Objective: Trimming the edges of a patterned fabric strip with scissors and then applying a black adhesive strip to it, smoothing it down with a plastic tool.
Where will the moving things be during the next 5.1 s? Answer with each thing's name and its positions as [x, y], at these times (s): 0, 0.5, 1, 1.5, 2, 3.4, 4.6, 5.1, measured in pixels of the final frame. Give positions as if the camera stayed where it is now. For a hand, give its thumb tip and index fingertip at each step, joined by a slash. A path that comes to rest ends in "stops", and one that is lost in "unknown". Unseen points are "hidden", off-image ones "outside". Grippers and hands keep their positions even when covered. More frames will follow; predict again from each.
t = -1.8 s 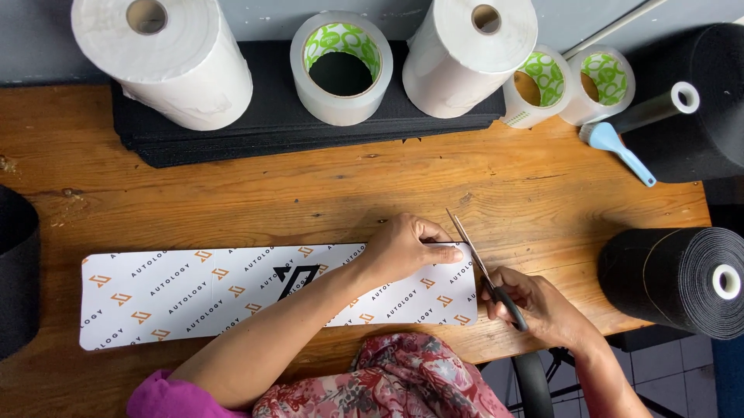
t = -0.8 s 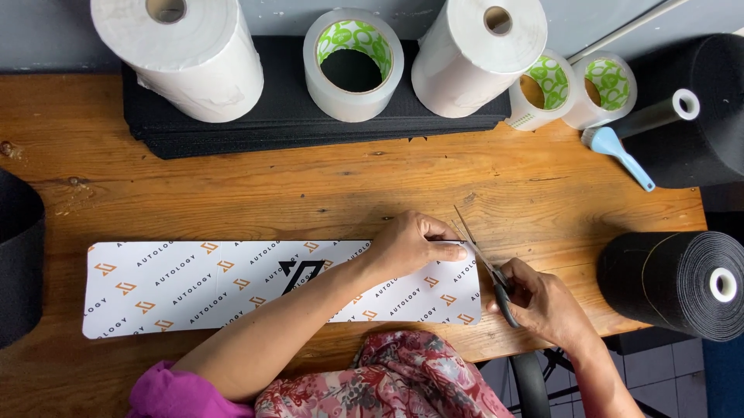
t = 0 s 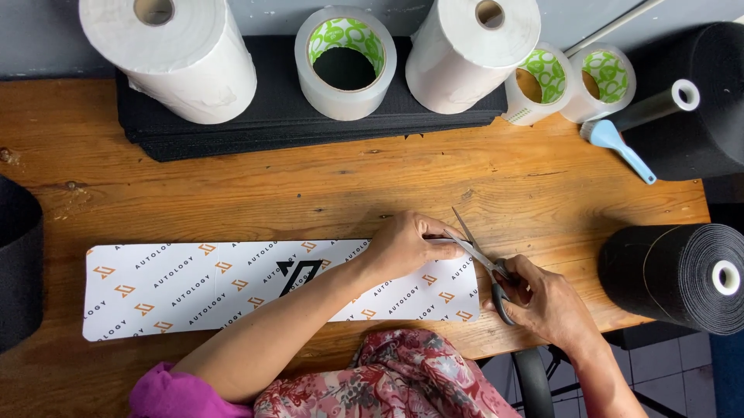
black-handled scissors: [489, 265] [488, 263] [489, 264] [491, 264] [495, 267] [509, 245] [462, 200] [462, 200]
left hand: [463, 253]/[468, 244] [464, 253]/[464, 248] [461, 252]/[464, 247] [463, 254]/[461, 255] [463, 256]/[459, 255] [465, 256]/[465, 249] [445, 200]/[446, 190] [436, 193]/[439, 185]
right hand: [493, 305]/[510, 283] [493, 302]/[514, 283] [490, 302]/[511, 285] [494, 305]/[522, 286] [514, 303]/[526, 293] [514, 276]/[533, 264] [493, 221]/[477, 214] [446, 252]/[460, 258]

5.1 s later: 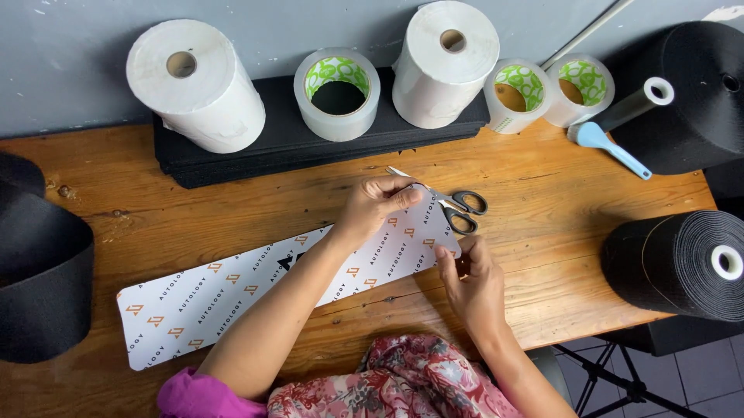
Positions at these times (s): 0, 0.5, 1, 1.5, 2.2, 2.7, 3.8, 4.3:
black-handled scissors: [441, 197] [441, 197] [441, 197] [441, 197] [441, 197] [441, 197] [474, 232] [450, 267]
white logo-patterned strip: [295, 276] [298, 276] [297, 275] [293, 276] [295, 289] [288, 288] [279, 289] [280, 289]
left hand: [423, 194]/[425, 188] [418, 193]/[422, 187] [414, 187]/[417, 182] [418, 187]/[420, 172] [452, 241]/[446, 225] [452, 238]/[438, 223] [449, 240]/[439, 228] [446, 235]/[444, 232]
right hand: [442, 251]/[456, 256] [442, 248]/[454, 258] [440, 244]/[451, 257] [440, 241]/[446, 256] [439, 239]/[446, 251] [438, 238]/[444, 246] [474, 263]/[468, 253] [441, 296]/[453, 292]

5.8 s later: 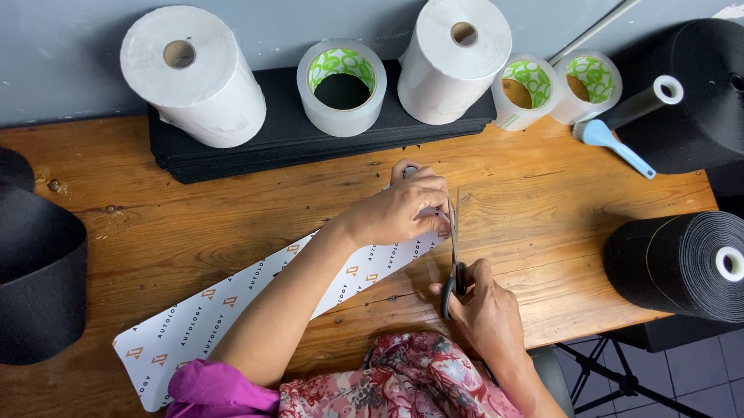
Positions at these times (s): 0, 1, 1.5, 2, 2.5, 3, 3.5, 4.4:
black-handled scissors: [455, 258] [453, 259] [453, 261] [454, 259] [453, 257] [454, 258] [497, 240] [485, 205]
right hand: [433, 289]/[471, 284] [434, 291]/[473, 288] [435, 292]/[457, 293] [433, 290]/[462, 289] [432, 288]/[466, 284] [434, 288]/[471, 289] [493, 266]/[526, 255] [468, 232]/[458, 230]

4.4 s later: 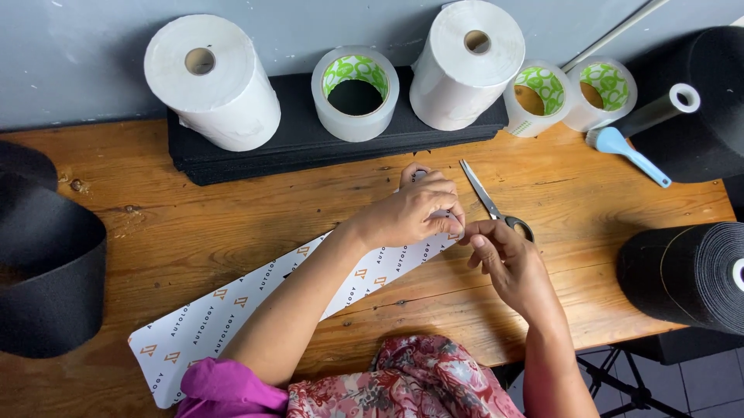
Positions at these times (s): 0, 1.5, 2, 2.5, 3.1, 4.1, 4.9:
black-handled scissors: [494, 211] [496, 217] [481, 248] [459, 251] stops
left hand: [465, 238]/[452, 224] [465, 234]/[453, 220] [460, 226]/[455, 221] [457, 228]/[448, 219] [455, 229]/[453, 223] [453, 224]/[454, 218] [457, 229]/[447, 221]
right hand: [477, 238]/[467, 235] [501, 243]/[526, 239] [463, 278]/[470, 275] [432, 291]/[463, 274] [432, 293]/[468, 277] [436, 294]/[476, 281] [441, 287]/[470, 291]

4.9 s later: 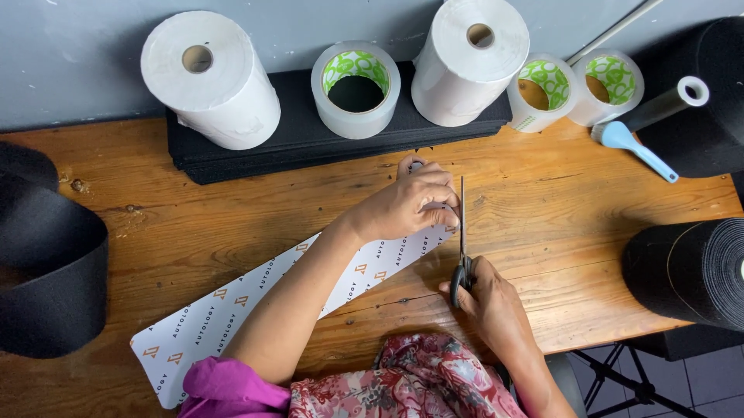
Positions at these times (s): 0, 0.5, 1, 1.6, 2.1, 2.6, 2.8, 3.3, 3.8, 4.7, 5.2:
black-handled scissors: [463, 252] [517, 219] [537, 238] stops
white logo-patterned strip: [299, 289] [299, 288] [301, 285] [305, 292] [337, 265] [336, 267] [345, 266] [345, 247] [354, 230] [362, 207] [361, 201]
left hand: [460, 227]/[449, 219] [463, 228]/[457, 229] [469, 231]/[461, 216] [466, 223]/[478, 164] [310, 353]/[305, 263] [277, 328]/[275, 259] [278, 319]/[284, 252] [214, 252]/[167, 203] [216, 271]/[178, 209] [207, 240]/[191, 215] [196, 241]/[186, 230]
right hand: [444, 285]/[473, 288] [521, 254]/[554, 241] [452, 240]/[461, 226] [450, 226]/[457, 234] [486, 218]/[489, 231] [485, 247]/[496, 260] [481, 235]/[501, 233] [479, 191]/[485, 181] [491, 173]/[499, 160] [502, 170]/[511, 155] [507, 169]/[516, 157]

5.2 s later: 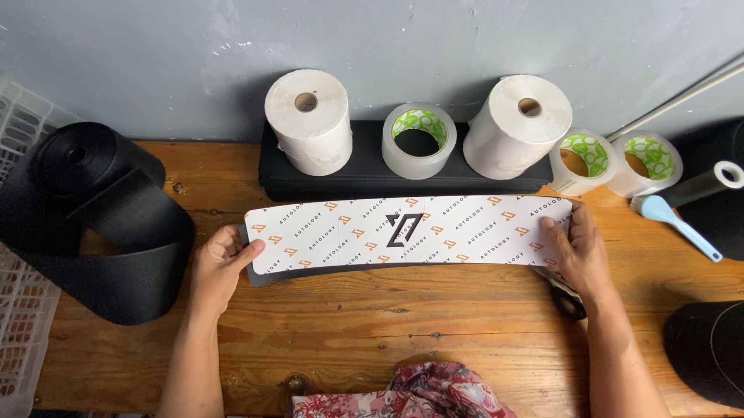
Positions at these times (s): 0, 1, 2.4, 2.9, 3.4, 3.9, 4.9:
white logo-patterned strip: [407, 231] [418, 241] [425, 208] stops
black fabric strip: [395, 266] [372, 279] [382, 253] [390, 244] [401, 242] [411, 218] [407, 232]
left hand: [264, 243]/[257, 233] [247, 243]/[254, 238] [254, 231]/[260, 220] [277, 217]/[280, 205] [275, 224]/[273, 204] [278, 202]/[274, 186] [272, 227]/[267, 215]
right hand: [543, 219]/[553, 211] [557, 215]/[558, 207] [548, 243]/[511, 209] [517, 264]/[532, 200] [539, 239]/[566, 190] [558, 205]/[557, 197] [553, 226]/[554, 219]

